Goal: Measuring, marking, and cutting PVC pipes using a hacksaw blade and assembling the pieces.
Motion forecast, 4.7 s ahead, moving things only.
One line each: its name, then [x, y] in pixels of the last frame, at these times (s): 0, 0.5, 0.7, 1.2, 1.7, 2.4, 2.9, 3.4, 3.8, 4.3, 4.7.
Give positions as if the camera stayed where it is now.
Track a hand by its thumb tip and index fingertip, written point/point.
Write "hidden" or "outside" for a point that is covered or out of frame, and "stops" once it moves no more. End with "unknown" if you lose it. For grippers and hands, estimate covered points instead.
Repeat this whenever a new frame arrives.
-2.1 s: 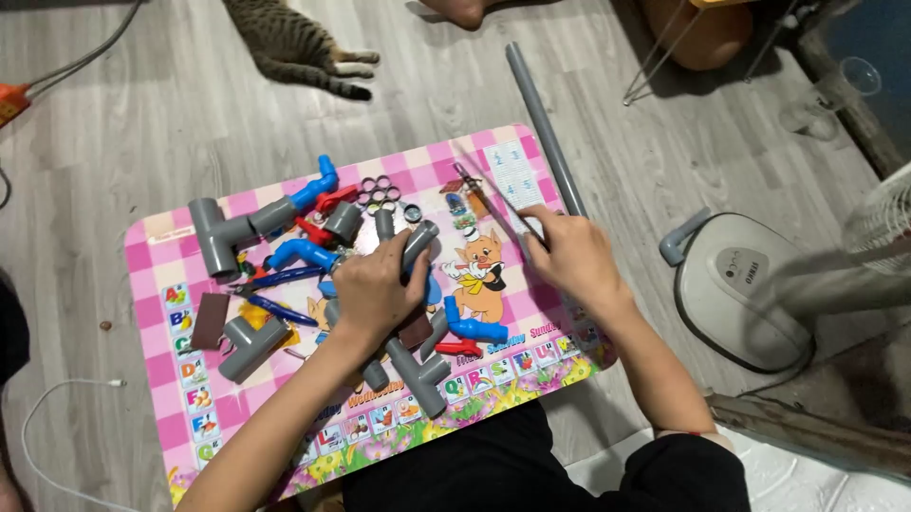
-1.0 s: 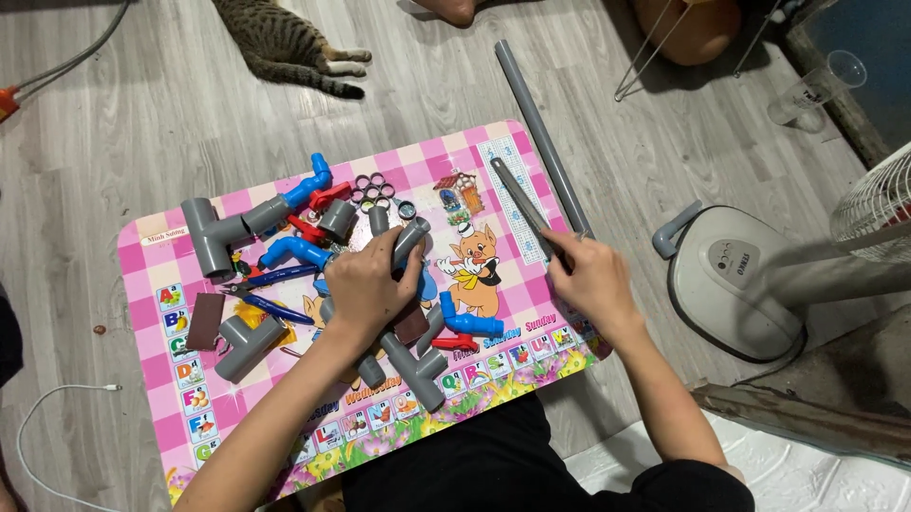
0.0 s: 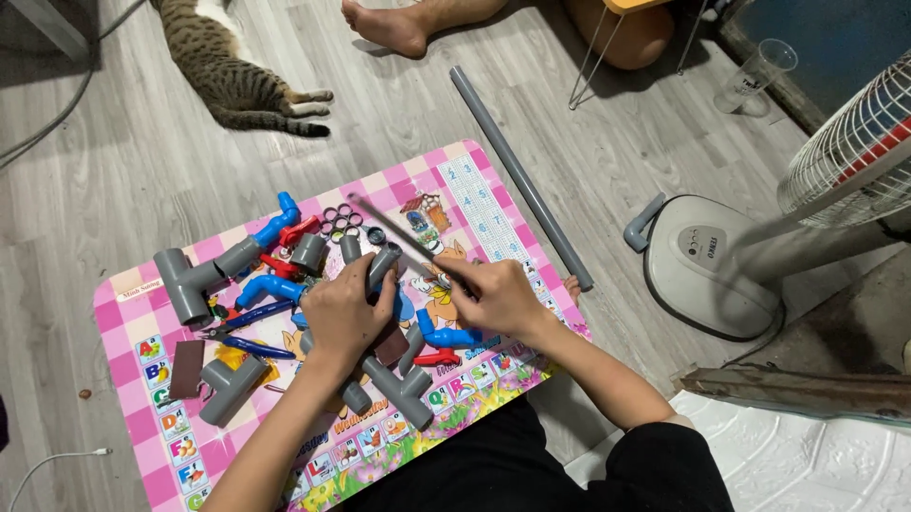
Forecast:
hacksaw blade with black handle: [419, 252] [421, 253] [440, 256] [488, 237] [413, 245] [494, 228] [455, 257] [392, 248] [382, 270] [389, 266] [397, 260]
short gray PVC pipe: [377, 273] [372, 276] [374, 279] [372, 278] [371, 277] [371, 275] [370, 276] [366, 280] [359, 277] [358, 273] [361, 269]
left hand: [388, 272]/[370, 256] [384, 276]/[366, 260] [385, 279]/[367, 263] [383, 278]/[365, 262] [383, 278]/[365, 262] [385, 275]/[365, 261] [383, 276]/[364, 259] [382, 274]/[363, 260] [373, 274]/[352, 264] stops
right hand: [457, 280]/[438, 262] [454, 287]/[435, 264] [465, 281]/[449, 264] [505, 268]/[495, 248] [433, 265]/[423, 252] [509, 259]/[495, 230] [483, 289]/[466, 266] [428, 277]/[410, 260] [421, 297]/[397, 279] [427, 288]/[406, 273] [439, 281]/[421, 267]

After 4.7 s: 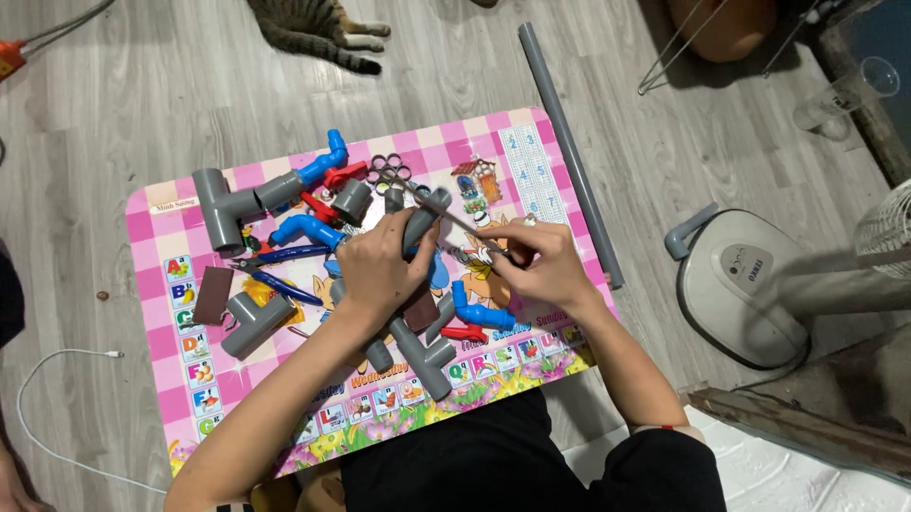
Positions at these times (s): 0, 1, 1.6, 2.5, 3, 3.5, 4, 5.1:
hacksaw blade with black handle: [458, 222] [547, 194] [465, 218] [459, 227] stops
left hand: [430, 229]/[411, 212] [429, 222]/[409, 206] [438, 225]/[415, 210] [434, 226]/[413, 207] [432, 229]/[411, 207] [423, 223]/[397, 200] [438, 236]/[418, 214] [416, 224]/[394, 202]
right hand: [497, 252]/[482, 235] [553, 239]/[553, 211] [501, 255]/[482, 231] [476, 254]/[473, 241] stops

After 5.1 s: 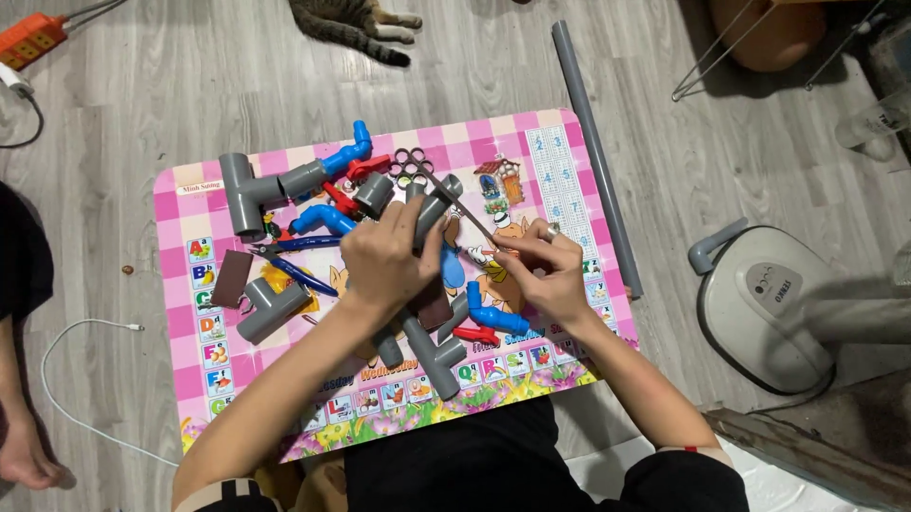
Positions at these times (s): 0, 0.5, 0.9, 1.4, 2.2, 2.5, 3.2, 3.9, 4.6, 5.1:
hacksaw blade with black handle: [475, 223] [474, 224] [477, 227] [482, 230] [499, 221] [481, 229] stops
short gray PVC pipe: [428, 213] [428, 214] [430, 217] [451, 239] [446, 228] [444, 226] [450, 225] stops
left hand: [441, 218]/[420, 196] [444, 219]/[420, 198] [442, 222]/[420, 199] [462, 242]/[449, 220] [459, 234]/[445, 210] [459, 232]/[441, 211] stops
right hand: [497, 255]/[495, 239] [497, 255]/[494, 239] [496, 255]/[493, 240] [492, 254]/[491, 237] [511, 240]/[507, 222] [495, 252]/[490, 238] [503, 254]/[501, 238] stops

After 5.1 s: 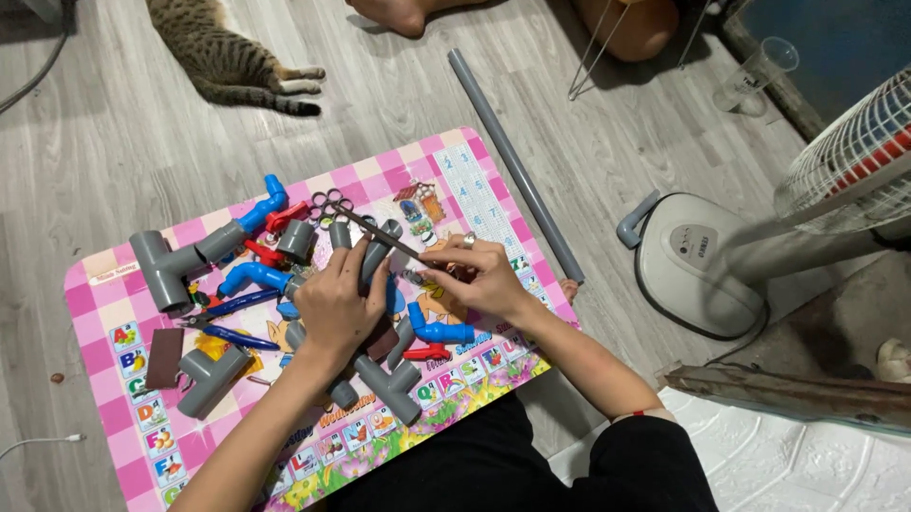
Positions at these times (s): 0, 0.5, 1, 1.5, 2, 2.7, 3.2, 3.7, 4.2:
hacksaw blade with black handle: [407, 250] [404, 250] [404, 251] [402, 254] [424, 264] [417, 260] [424, 270] [401, 256] [419, 267]
short gray PVC pipe: [373, 257] [373, 257] [373, 258] [375, 265] [379, 266] [387, 269] stops
left hand: [386, 257]/[365, 241] [388, 258]/[365, 242] [390, 258]/[366, 245] [387, 265]/[366, 251] [391, 267]/[371, 248] [399, 269]/[382, 254] [396, 269]/[379, 260] [396, 270]/[379, 264] [401, 272]/[383, 266]
right hand: [428, 273]/[422, 259] [426, 274]/[418, 259] [426, 274]/[418, 259] [424, 277]/[415, 262] [445, 288]/[427, 263] [462, 296]/[428, 264] [470, 308]/[436, 273] [440, 289]/[409, 256] [462, 308]/[430, 273]

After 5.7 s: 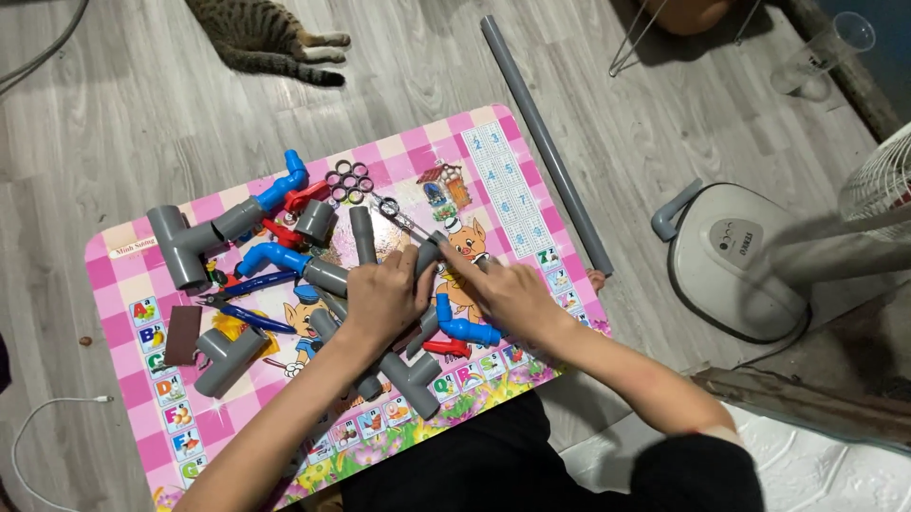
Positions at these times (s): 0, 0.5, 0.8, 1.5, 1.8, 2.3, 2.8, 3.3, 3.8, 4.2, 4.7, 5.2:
hacksaw blade with black handle: [434, 242] [439, 248] [426, 246] [432, 247] [489, 254] [500, 265] stops
right hand: [463, 274]/[440, 236] [471, 296]/[450, 258] [458, 286]/[438, 251] [462, 281]/[439, 244] [500, 289]/[489, 246] [524, 246]/[532, 251] [532, 251]/[544, 279] [688, 375]/[708, 342] [758, 478]/[780, 501] [635, 366]/[643, 371] [808, 496]/[797, 488] unknown

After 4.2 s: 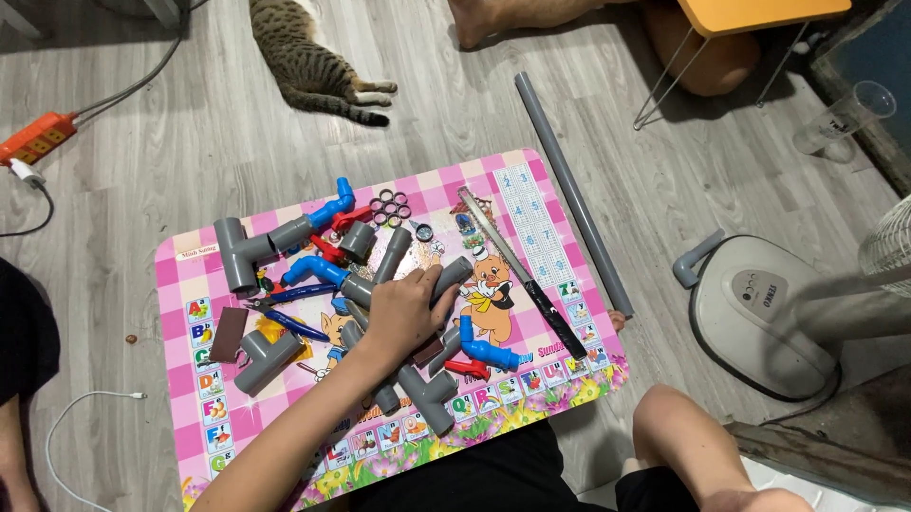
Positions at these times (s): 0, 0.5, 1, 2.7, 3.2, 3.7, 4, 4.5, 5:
hacksaw blade with black handle: [521, 272] [521, 272] [521, 272] [521, 272] [521, 272] [521, 272] [521, 272] [528, 276] [507, 308]
short gray PVC pipe: [440, 284] [440, 287] [445, 292] [435, 300] [435, 300] [435, 300] [435, 300] [471, 277] [458, 267]
left hand: [454, 290]/[438, 270] [453, 291]/[438, 272] [457, 294]/[447, 268] [72, 470]/outside unknown
right hand: [653, 398]/[662, 403] outside unknown

